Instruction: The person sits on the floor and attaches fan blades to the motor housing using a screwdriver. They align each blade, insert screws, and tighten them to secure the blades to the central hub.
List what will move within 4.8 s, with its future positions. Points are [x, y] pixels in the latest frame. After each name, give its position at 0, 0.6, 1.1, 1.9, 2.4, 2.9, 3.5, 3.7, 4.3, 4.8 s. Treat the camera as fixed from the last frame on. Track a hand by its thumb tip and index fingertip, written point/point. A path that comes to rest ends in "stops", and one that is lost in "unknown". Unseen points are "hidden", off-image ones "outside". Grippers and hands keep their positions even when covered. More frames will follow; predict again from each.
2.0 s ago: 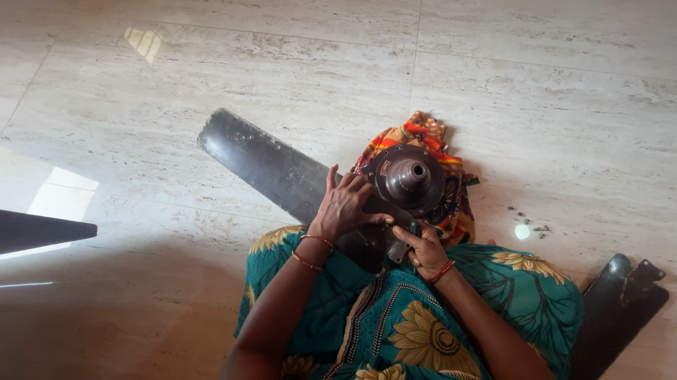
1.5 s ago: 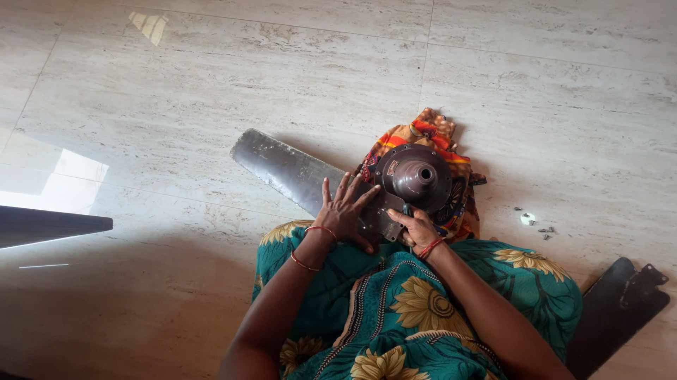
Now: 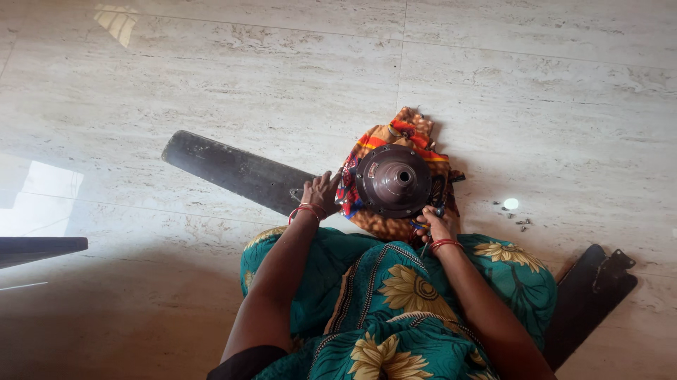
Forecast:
long dark fan blade: [252, 177] [250, 182] [250, 182] [250, 182] [264, 172] [256, 172] [247, 170] [242, 173] [232, 171] [236, 170]
brown fan motor housing: [395, 182] [399, 177] [397, 184] [398, 182] [407, 172] stops
black-handled screwdriver: [432, 224] [429, 215] [443, 198] [446, 195] [503, 197] [538, 245] [539, 221] [516, 216] [498, 213] [457, 212]
left hand: [341, 208]/[340, 173] [366, 187]/[359, 165] [385, 220]/[372, 197] [380, 224]/[365, 192] [323, 203]/[324, 172] [324, 220]/[330, 171] [327, 209]/[325, 169] [327, 207]/[327, 167] [331, 181]/[330, 167] [339, 172]/[335, 159]
right hand: [426, 210]/[425, 211] [416, 204]/[421, 200] [433, 186]/[436, 183] [435, 184]/[438, 183] [492, 181]/[495, 180] [518, 240]/[524, 241] [523, 218]/[525, 218] [499, 213]/[505, 209] [482, 210]/[490, 206] [440, 208]/[444, 201]

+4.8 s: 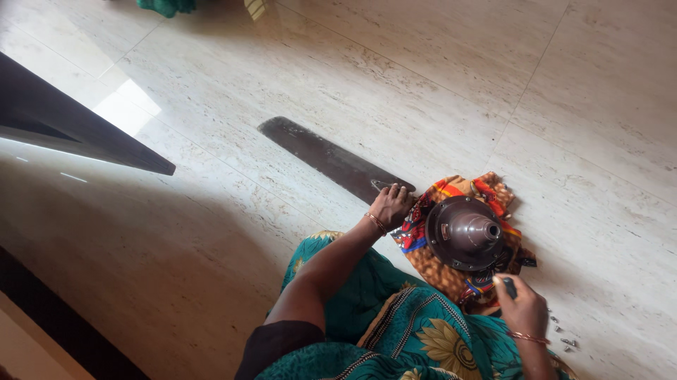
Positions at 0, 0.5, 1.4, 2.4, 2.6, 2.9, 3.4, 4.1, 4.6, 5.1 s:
long dark fan blade: [336, 165] [366, 194] [391, 196] [382, 184] [354, 181] [335, 173] [349, 140] [354, 143] [350, 143] [353, 135]
black-handled screwdriver: [511, 290] [450, 250] [467, 250] [478, 272] [480, 273] [454, 291] [447, 291] hidden hidden hidden
left hand: [407, 206]/[408, 193] [424, 243]/[432, 227] [407, 218]/[374, 201] [415, 226]/[418, 226] [403, 218]/[402, 218] [392, 209]/[385, 211] [394, 196]/[389, 196] [396, 197]/[392, 199] [397, 198]/[392, 197] [403, 207]/[399, 203]
right hand: [495, 279]/[500, 275] [438, 232]/[436, 224] [459, 227]/[461, 234] [469, 248]/[466, 246] [466, 260]/[464, 259] [447, 288]/[448, 283] [437, 290]/[443, 281] [441, 268]/[435, 244] [435, 248]/[432, 219] [433, 255]/[428, 232]

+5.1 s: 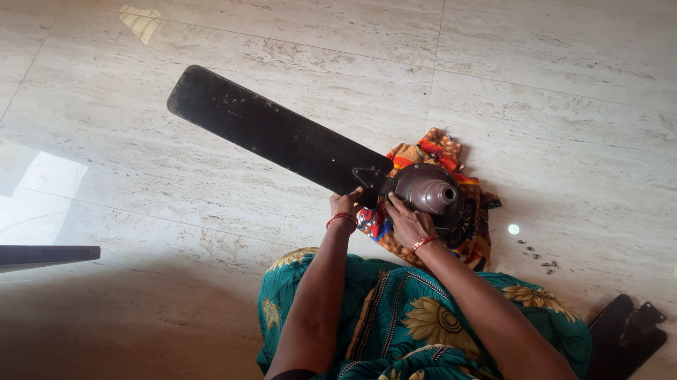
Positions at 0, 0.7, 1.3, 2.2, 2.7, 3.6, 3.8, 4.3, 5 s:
right hand: [403, 227]/[392, 206] [413, 258]/[408, 251] [416, 257]/[411, 252] [422, 259]/[419, 246] [422, 262]/[422, 246] [544, 238]/[544, 233] [533, 240]/[528, 231] [527, 246]/[524, 241] [525, 214]/[529, 211]

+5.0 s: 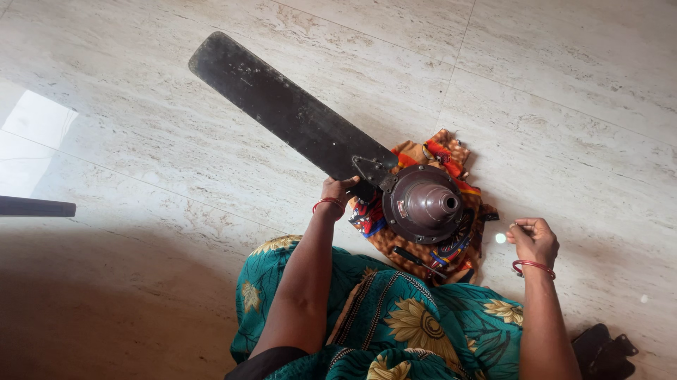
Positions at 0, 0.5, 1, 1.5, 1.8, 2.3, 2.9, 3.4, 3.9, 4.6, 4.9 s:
small metal screw: [513, 226] [508, 224] [435, 174] [401, 173] [401, 173] [401, 173] [403, 174] hidden hidden [405, 176] [402, 175]
right hand: [514, 225]/[518, 223] [510, 224]/[512, 220] [440, 179]/[438, 174] [409, 176]/[406, 172] [406, 175]/[406, 171] [408, 176]/[404, 173] [404, 177]/[404, 175] [404, 177]/[400, 176] [401, 177]/[402, 177] [405, 178]/[407, 174] [402, 179]/[409, 176]

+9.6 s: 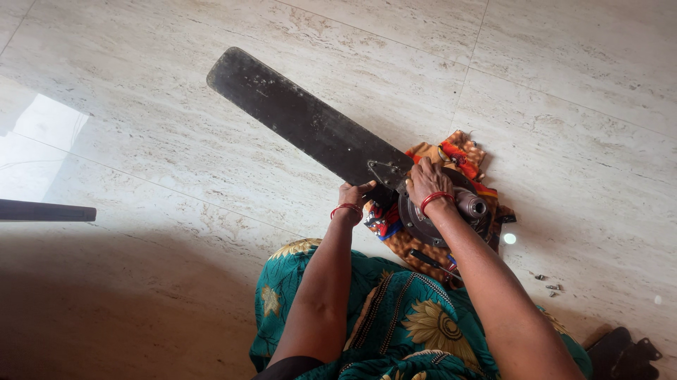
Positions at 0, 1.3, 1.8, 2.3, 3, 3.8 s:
long dark fan blade: [310, 126] [291, 131] [291, 132] stops
left hand: [373, 182]/[366, 181] [361, 187]/[355, 180] [360, 188]/[352, 181] [358, 188]/[352, 182] stops
right hand: [408, 183]/[416, 174] [402, 187]/[406, 173] [402, 176]/[407, 170] [499, 217]/[503, 212] [535, 272]/[527, 264] [542, 266]/[540, 261]

